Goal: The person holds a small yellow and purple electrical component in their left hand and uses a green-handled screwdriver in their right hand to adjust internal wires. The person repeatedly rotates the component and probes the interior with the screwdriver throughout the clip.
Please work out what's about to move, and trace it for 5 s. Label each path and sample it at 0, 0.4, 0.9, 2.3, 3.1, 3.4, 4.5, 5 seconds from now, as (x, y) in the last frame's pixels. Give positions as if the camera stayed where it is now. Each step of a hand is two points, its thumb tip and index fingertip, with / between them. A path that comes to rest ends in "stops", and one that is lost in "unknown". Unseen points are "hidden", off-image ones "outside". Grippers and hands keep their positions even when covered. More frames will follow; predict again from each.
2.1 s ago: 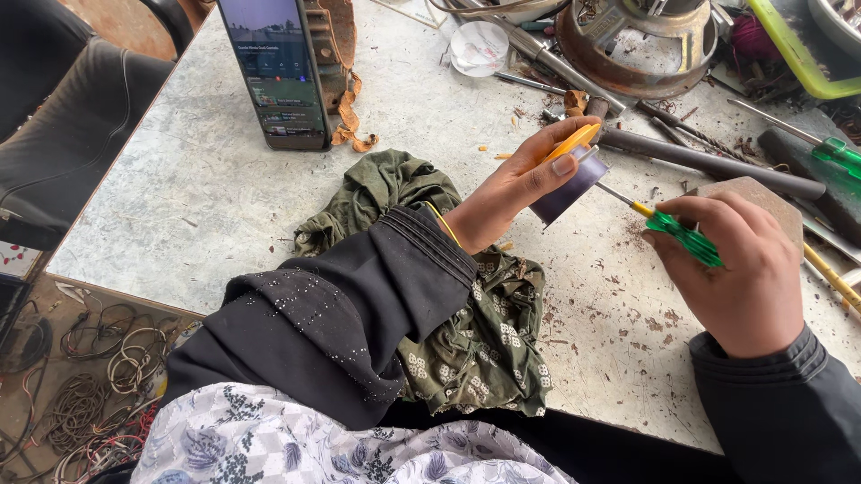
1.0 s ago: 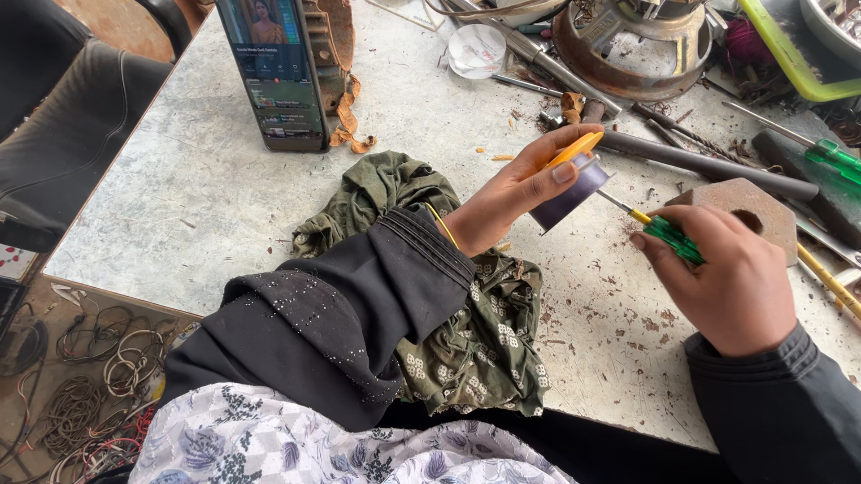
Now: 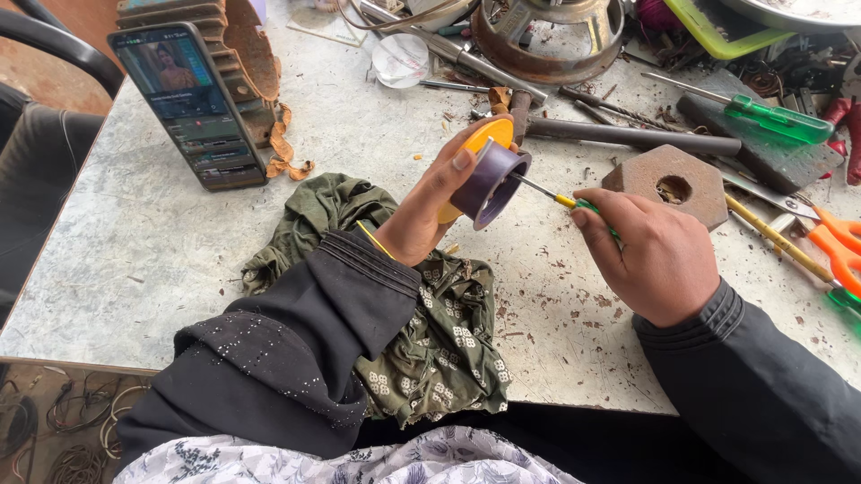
yellow and purple electrical component: (487, 173) (492, 170) (484, 157) (484, 172) (486, 174) (482, 175) (482, 178) (468, 152)
green-handled screwdriver with yellow collar: (577, 206) (582, 204) (588, 197) (567, 212) (571, 210) (570, 206) (593, 190) (581, 193)
left hand: (468, 153)/(499, 118) (488, 165)/(507, 112) (502, 185)/(498, 112) (463, 158)/(499, 117) (467, 156)/(500, 118) (464, 153)/(498, 116) (507, 220)/(504, 142) (453, 133)/(484, 100)
right hand: (573, 217)/(577, 194) (587, 217)/(588, 198) (584, 214)/(596, 190) (563, 221)/(560, 204) (564, 227)/(569, 192) (570, 229)/(573, 192) (594, 209)/(602, 184) (577, 208)/(584, 183)

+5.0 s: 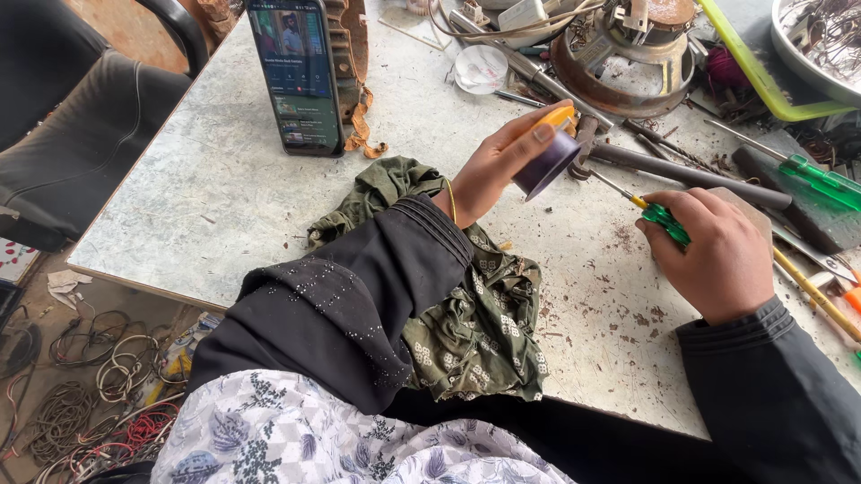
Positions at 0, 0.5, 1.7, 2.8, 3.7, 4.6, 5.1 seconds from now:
yellow and purple electrical component: (548, 153) (532, 138) (556, 181) (547, 146) (542, 142) (547, 154) (546, 156)
green-handled screwdriver with yellow collar: (647, 210) (655, 200) (584, 226) (576, 214) (580, 213) (593, 211) (593, 214)
left hand: (545, 132)/(569, 109) (499, 97)/(545, 101) (546, 139)/(582, 165) (510, 92)/(575, 109) (532, 123)/(560, 87) (538, 141)/(568, 101) (536, 144)/(564, 105)
right hand: (641, 223)/(651, 201) (644, 215)/(656, 189) (584, 209)/(593, 189) (581, 232)/(571, 202) (589, 237)/(571, 196) (584, 227)/(597, 193) (580, 230)/(600, 211)

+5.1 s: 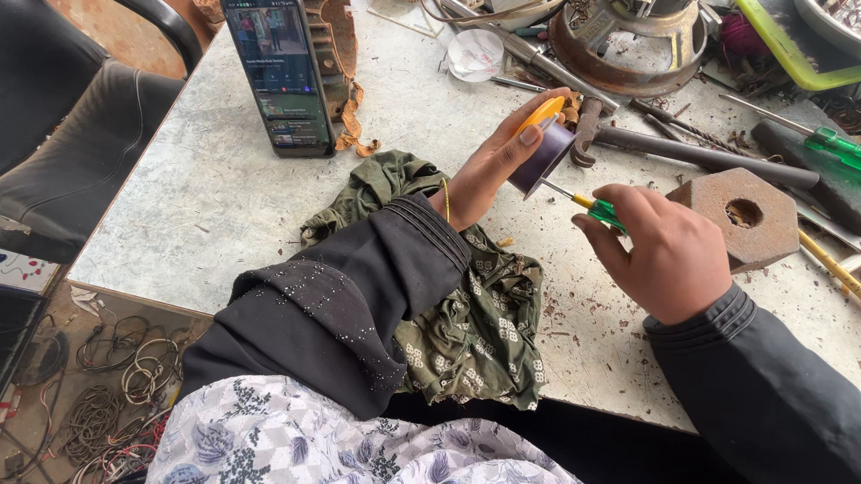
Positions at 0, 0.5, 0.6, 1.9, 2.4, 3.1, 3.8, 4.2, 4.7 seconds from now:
yellow and purple electrical component: (541, 148) (537, 147) (539, 146) (534, 146) (536, 143) (535, 146) (539, 170) (511, 115) (534, 140)
green-handled screwdriver with yellow collar: (595, 207) (592, 208) (594, 204) (592, 200) (597, 195) (593, 198) (641, 174) (637, 174) (593, 206)
left hand: (528, 136)/(558, 92) (531, 129)/(558, 88) (530, 129)/(557, 89) (527, 129)/(558, 88) (528, 127)/(554, 86) (529, 131)/(554, 91) (557, 211)/(557, 138) (467, 76)/(523, 77) (497, 84)/(569, 100)
right hand: (582, 224)/(603, 203) (580, 227)/(599, 202) (589, 219)/(601, 203) (586, 219)/(605, 198) (590, 209)/(610, 185) (597, 208)/(605, 184) (636, 184)/(659, 173) (626, 183)/(640, 169) (598, 221)/(597, 200)

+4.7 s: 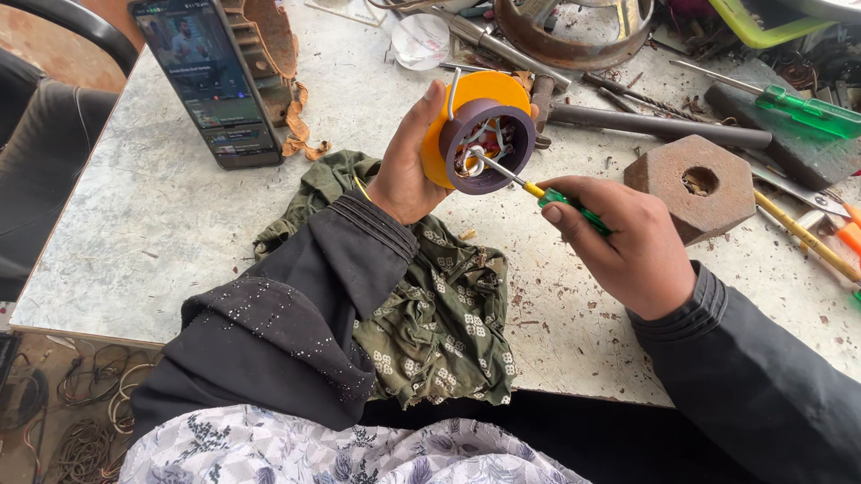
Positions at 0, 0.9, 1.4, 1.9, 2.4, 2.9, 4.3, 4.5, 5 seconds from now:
yellow and purple electrical component: (479, 134) (486, 139) (500, 132) (470, 127) (491, 141) (502, 145) (483, 139) (490, 143) (493, 144)
green-handled screwdriver with yellow collar: (545, 196) (571, 176) (541, 199) (542, 203) (538, 208) (542, 212) (535, 213) (536, 217) (538, 224)
left hand: (430, 80)/(512, 89) (462, 106)/(507, 110) (482, 136)/(508, 85) (413, 81)/(489, 85) (445, 96)/(522, 104) (476, 117)/(520, 103) (421, 88)/(511, 90) (431, 91)/(519, 89) (438, 94)/(522, 93)
right hand: (550, 212)/(549, 189) (561, 193)/(579, 164) (537, 221)/(539, 189) (546, 213)/(541, 203) (547, 214)/(538, 213) (548, 212)/(534, 221) (544, 224)/(537, 202) (548, 225)/(536, 210) (560, 211)/(527, 221)

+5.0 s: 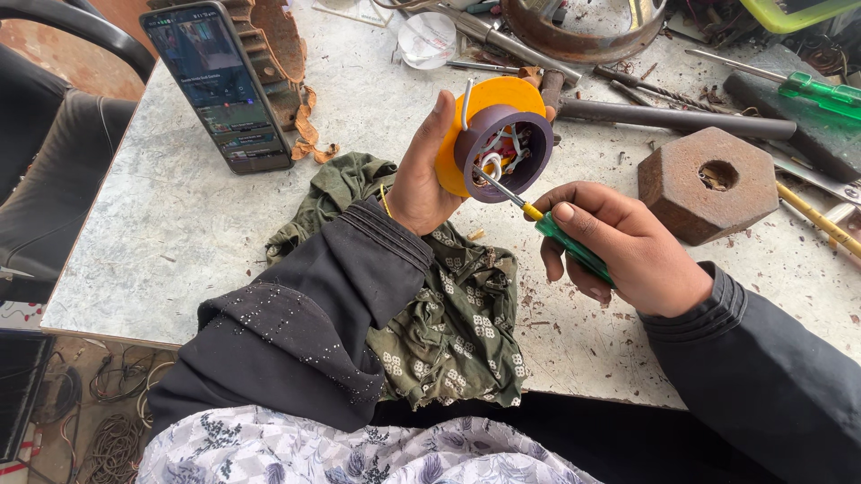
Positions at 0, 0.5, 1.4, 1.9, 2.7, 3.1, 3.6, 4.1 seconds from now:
yellow and purple electrical component: (495, 141) (503, 141) (505, 143) (487, 131) (485, 129) (483, 130) (503, 163) (487, 129)
green-handled screwdriver with yellow collar: (543, 221) (550, 217) (611, 165) (605, 164) (572, 181) (569, 179) (600, 163) (593, 166)
left hand: (436, 94)/(523, 88) (478, 119)/(515, 94) (531, 182)/(524, 95) (505, 147)/(499, 84) (448, 97)/(496, 92) (443, 107)/(491, 88) (524, 204)/(528, 128) (447, 95)/(501, 96)
right hand: (566, 207)/(533, 218) (562, 208)/(537, 214) (614, 176)/(607, 157) (606, 180)/(603, 157) (568, 197)/(567, 167) (563, 199)/(565, 167) (592, 179)/(600, 151) (590, 181)/(591, 153)

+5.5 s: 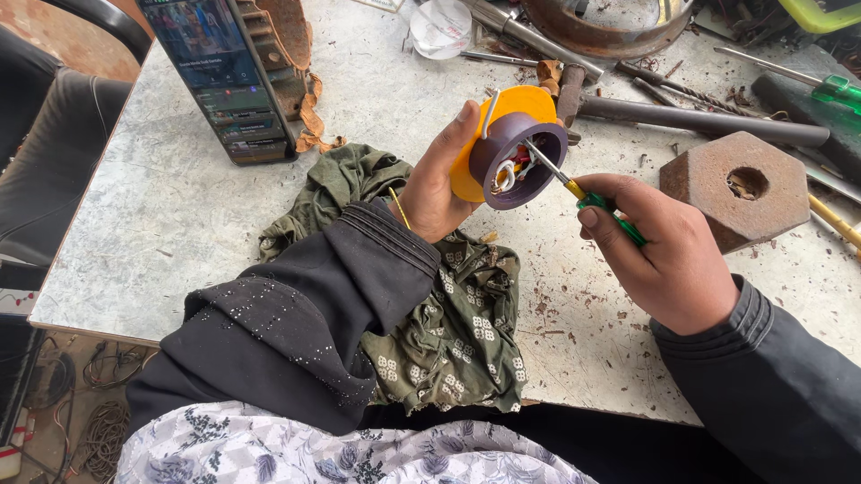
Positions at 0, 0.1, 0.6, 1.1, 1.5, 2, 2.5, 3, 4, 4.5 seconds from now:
yellow and purple electrical component: (511, 149) (511, 148) (511, 149) (510, 151) (511, 152) (490, 124) (474, 110) (493, 132) (509, 146) (505, 147)
green-handled screwdriver with yellow collar: (584, 198) (587, 195) (595, 188) (592, 192) (594, 191) (630, 158) (615, 167) (590, 186) stops
left hand: (464, 106)/(523, 113) (467, 107)/(524, 117) (489, 132)/(524, 89) (490, 133)/(525, 93) (492, 132)/(525, 93) (526, 166)/(513, 76) (428, 73)/(481, 69) (445, 87)/(499, 95) (489, 129)/(522, 95) (481, 128)/(523, 94)
right hand: (583, 215)/(579, 186) (586, 214)/(581, 187) (586, 206)/(587, 168) (578, 209)/(591, 169) (579, 205)/(590, 174) (637, 171)/(632, 154) (611, 187)/(617, 156) (588, 205)/(587, 174) stops

